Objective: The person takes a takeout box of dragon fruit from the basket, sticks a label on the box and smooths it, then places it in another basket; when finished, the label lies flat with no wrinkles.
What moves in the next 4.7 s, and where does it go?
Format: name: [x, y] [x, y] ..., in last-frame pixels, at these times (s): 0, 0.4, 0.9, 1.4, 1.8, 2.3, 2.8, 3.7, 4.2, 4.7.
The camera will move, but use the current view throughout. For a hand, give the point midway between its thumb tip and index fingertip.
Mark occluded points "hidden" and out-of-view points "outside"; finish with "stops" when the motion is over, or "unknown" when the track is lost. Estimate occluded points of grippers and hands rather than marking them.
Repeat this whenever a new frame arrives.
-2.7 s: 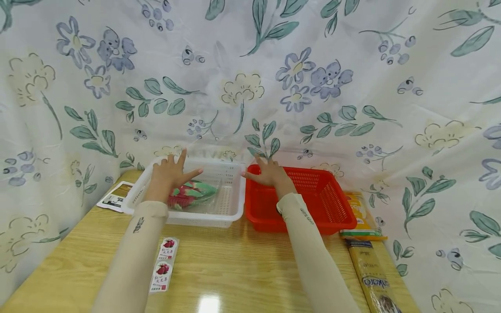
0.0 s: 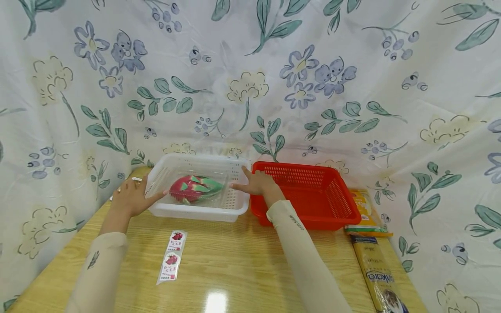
right hand: [232, 175] [229, 177] [224, 178] [217, 184] [210, 185] [209, 188] stops

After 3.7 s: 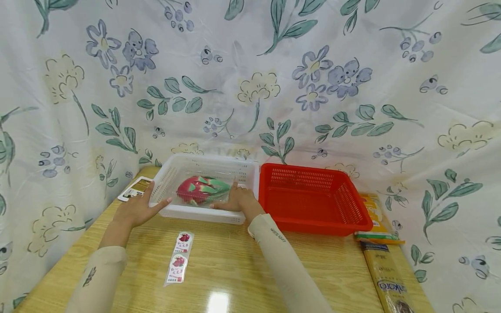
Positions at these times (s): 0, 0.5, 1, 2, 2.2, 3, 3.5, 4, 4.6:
right hand: [219, 192] [217, 192] [216, 192] [214, 190] [214, 187] [212, 182] stops

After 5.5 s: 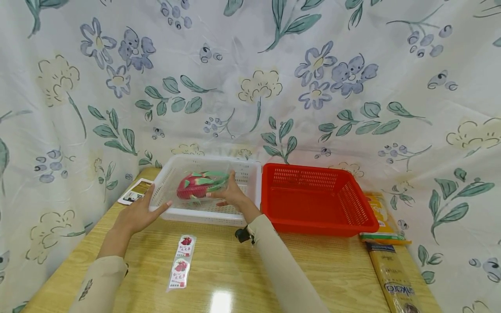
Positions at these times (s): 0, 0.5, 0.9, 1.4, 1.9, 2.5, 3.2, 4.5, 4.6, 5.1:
clear takeout box of dragon fruit: [202, 183] [203, 182] [205, 180] [207, 176] [210, 175] [211, 175] [212, 175] [214, 172] stops
left hand: [156, 193] [155, 193] [156, 194] [162, 188] [164, 183] [174, 179] [181, 178] [183, 172] [183, 172] [186, 169]
right hand: [217, 181] [218, 179] [221, 178] [224, 175] [228, 175] [229, 176] [231, 175] [235, 174] stops

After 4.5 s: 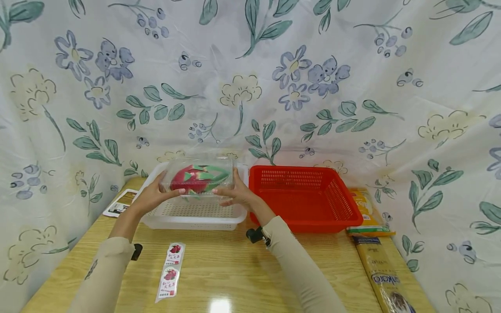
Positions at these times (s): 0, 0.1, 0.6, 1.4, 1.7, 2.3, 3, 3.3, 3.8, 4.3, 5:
clear takeout box of dragon fruit: [199, 177] [199, 177] [199, 175] [202, 176] [203, 176] [205, 175] [207, 178] [207, 178] [208, 179] [210, 181] [212, 184]
left hand: [168, 179] [168, 179] [171, 176] [175, 176] [175, 176] [176, 177] [177, 179] [177, 179] [178, 180] [179, 182] [181, 185]
right hand: [220, 178] [220, 178] [221, 176] [222, 176] [223, 175] [225, 175] [223, 178] [224, 178] [229, 178] [230, 179] [235, 183]

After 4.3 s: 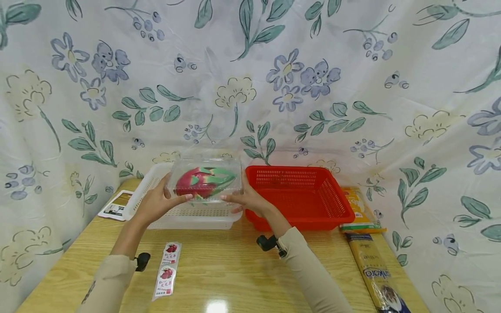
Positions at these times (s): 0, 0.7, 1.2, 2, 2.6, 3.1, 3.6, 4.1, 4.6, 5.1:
clear takeout box of dragon fruit: [206, 181] [208, 184] [208, 185] [210, 188] [212, 189] [212, 191] [212, 192] [213, 195] [215, 198] [215, 201]
left hand: [176, 183] [178, 186] [177, 187] [179, 189] [180, 190] [181, 193] [181, 194] [182, 196] [183, 200] [181, 203]
right hand: [226, 179] [231, 183] [231, 185] [234, 186] [236, 189] [238, 191] [237, 192] [239, 194] [240, 197] [241, 201]

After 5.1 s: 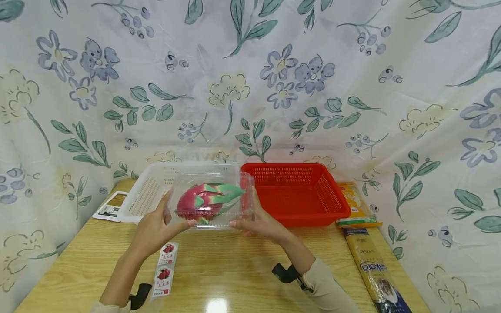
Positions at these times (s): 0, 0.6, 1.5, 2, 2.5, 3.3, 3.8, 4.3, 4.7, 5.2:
clear takeout box of dragon fruit: [211, 201] [210, 206] [211, 211] [212, 213] [213, 217] [215, 223] [218, 227] [220, 233] [221, 236] [222, 240]
left hand: [176, 204] [177, 210] [176, 215] [177, 217] [178, 223] [179, 229] [182, 233] [184, 240] [186, 241] [186, 246]
right hand: [237, 200] [237, 206] [239, 211] [240, 213] [241, 217] [244, 223] [246, 227] [249, 234] [250, 236] [251, 241]

